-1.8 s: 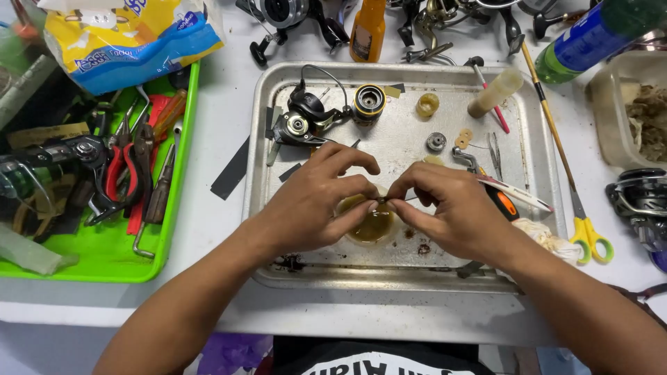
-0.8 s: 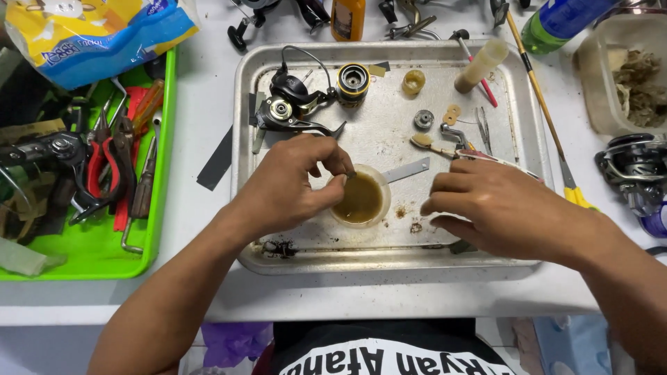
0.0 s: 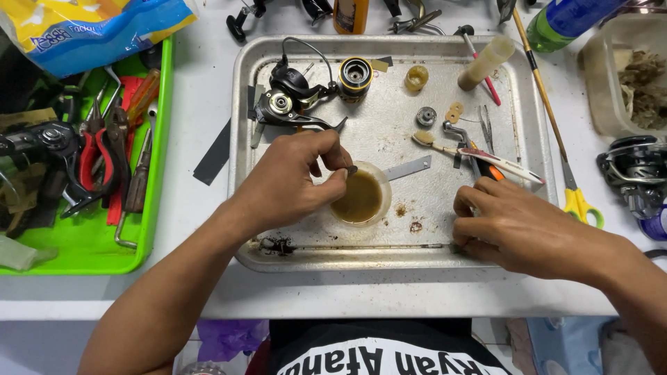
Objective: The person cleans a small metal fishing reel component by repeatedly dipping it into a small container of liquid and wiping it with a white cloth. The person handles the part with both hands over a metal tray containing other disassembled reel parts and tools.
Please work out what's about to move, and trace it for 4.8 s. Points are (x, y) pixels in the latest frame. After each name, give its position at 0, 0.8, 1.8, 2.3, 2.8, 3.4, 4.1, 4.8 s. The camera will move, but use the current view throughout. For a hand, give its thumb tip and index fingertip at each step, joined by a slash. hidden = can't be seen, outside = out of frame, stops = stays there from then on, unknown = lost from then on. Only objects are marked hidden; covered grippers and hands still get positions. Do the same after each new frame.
small dark metal washer: (351, 171) (356, 174) (335, 140) (309, 123) (280, 98) (274, 92) (322, 143) (343, 165)
gray-green sandpaper strip: hidden (452, 178) (442, 234) stops
left hand: (340, 176)/(343, 177) (344, 182)/(343, 180) (326, 141)/(324, 138) (301, 125)/(297, 126) (270, 106)/(263, 105) (261, 102)/(255, 99) (308, 149)/(312, 146) (336, 166)/(332, 165)
right hand: (456, 252)/(471, 245) (458, 189)/(459, 179) (442, 172)/(433, 153) (365, 154)/(361, 137) (272, 141)/(270, 144) (275, 131)/(269, 133) (406, 67)/(402, 57) (425, 174)/(427, 157)

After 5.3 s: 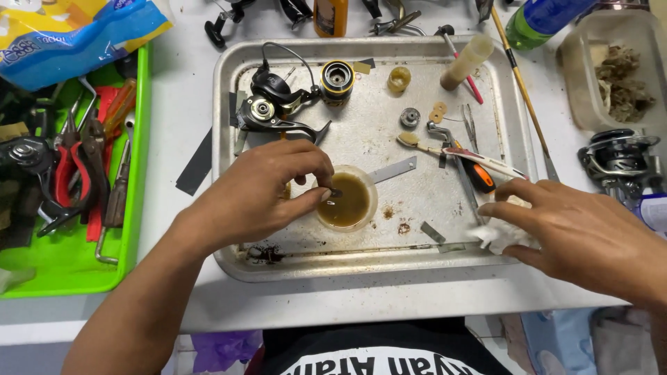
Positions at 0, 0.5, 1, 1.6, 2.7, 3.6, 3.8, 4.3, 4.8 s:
small dark metal washer: (336, 193) (335, 188) (333, 189) (346, 184) (353, 181) (361, 190) stops
crumpled stained white tissue: (502, 233) (598, 165) (487, 170) stops
small dark sandpaper scrap: hidden (506, 222) (506, 222) (507, 225) (366, 179) (366, 185) (368, 185) stops
left hand: (329, 194)/(332, 187) (323, 188)/(327, 186) (325, 191)/(327, 184) (337, 186)/(333, 190) (350, 191)/(351, 174) (360, 197)/(365, 181) stops
right hand: (506, 256)/(485, 214) (599, 160)/(604, 147) (525, 215)/(514, 163) (513, 232)/(510, 218) (377, 188)/(370, 176) (367, 193)/(369, 181) (369, 194)/(371, 185) (373, 190)/(376, 179) (376, 190)/(377, 179)

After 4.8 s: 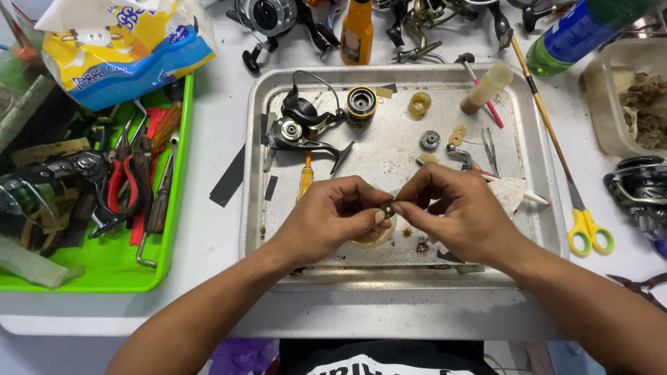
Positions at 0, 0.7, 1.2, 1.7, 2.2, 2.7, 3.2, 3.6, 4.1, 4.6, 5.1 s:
right hand: (396, 209)/(398, 199) (393, 217)/(397, 218) (397, 206)/(402, 204) (396, 211)/(401, 211) (391, 218)/(399, 219) (398, 208)/(405, 211) (396, 215)/(401, 217) (398, 210)/(406, 215) (390, 218)/(399, 221) (399, 210)/(408, 211) (395, 215)/(404, 218)

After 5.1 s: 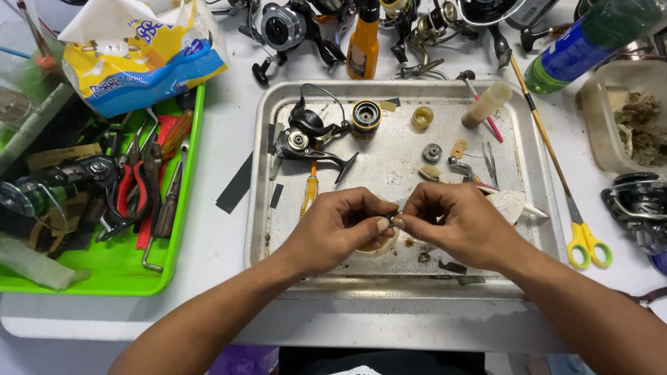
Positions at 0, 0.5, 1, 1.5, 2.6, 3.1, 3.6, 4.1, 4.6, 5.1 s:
small dark sandpaper scrap: (397, 217) (398, 215) (400, 214) (397, 220) (399, 216) (400, 216) (418, 198) hidden hidden hidden
left hand: (388, 225)/(394, 216) (388, 225)/(394, 214) (389, 225)/(395, 216) (388, 225)/(395, 215) (387, 225)/(397, 215) (386, 225)/(396, 214) (382, 222)/(394, 218) (383, 228)/(392, 209) (389, 231)/(387, 230) (393, 232)/(389, 242)
right hand: (398, 225)/(407, 228) (405, 224)/(409, 229) (405, 224)/(409, 228) (395, 233)/(402, 235) (402, 226)/(409, 229) (403, 230)/(409, 230) (418, 205)/(426, 209) (397, 223)/(402, 226) (400, 217)/(400, 225) (392, 223)/(397, 213)

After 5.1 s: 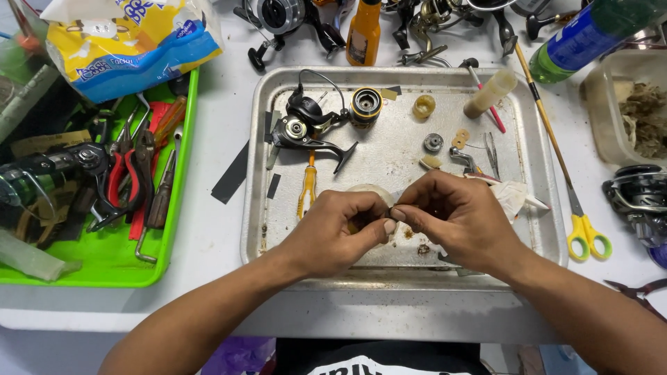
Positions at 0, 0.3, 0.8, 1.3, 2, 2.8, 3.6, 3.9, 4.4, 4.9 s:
small dark metal washer: (389, 215) (392, 219) (393, 214) (394, 212) (396, 206) (396, 184) stops
left hand: (394, 223)/(390, 234) (394, 226)/(390, 236) (398, 221)/(394, 232) (396, 219)/(390, 228) (398, 213)/(395, 224) (391, 189)/(389, 201) (392, 194)/(393, 204) (394, 195)/(397, 203) (392, 195)/(393, 203) (393, 194)/(392, 204)
right hand: (393, 214)/(398, 204) (393, 218)/(397, 209) (400, 215)/(403, 201) (400, 212)/(403, 202) (398, 201)/(401, 193) (404, 181)/(407, 176) (404, 187)/(405, 180) stops

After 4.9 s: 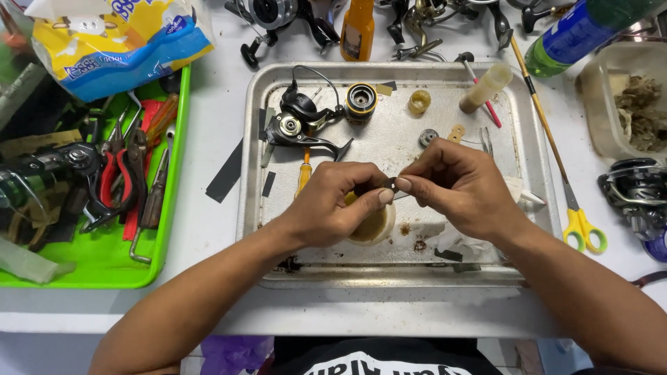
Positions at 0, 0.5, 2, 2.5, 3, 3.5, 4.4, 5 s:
small dark metal washer: (392, 184) (393, 187) (391, 188) (390, 192) (394, 194) (398, 199) stops
small dark sandpaper scrap: hidden hidden (399, 185) (416, 161) (396, 185) hidden hidden hidden
left hand: (388, 190)/(387, 200) (390, 191)/(392, 201) (385, 186)/(381, 206) (381, 191)/(381, 205) (389, 201)/(387, 210) stops
right hand: (398, 182)/(400, 176) (399, 181)/(401, 176) (401, 193)/(401, 163) (417, 170)/(417, 148) (397, 188)/(396, 176) (400, 196)/(400, 185) stops

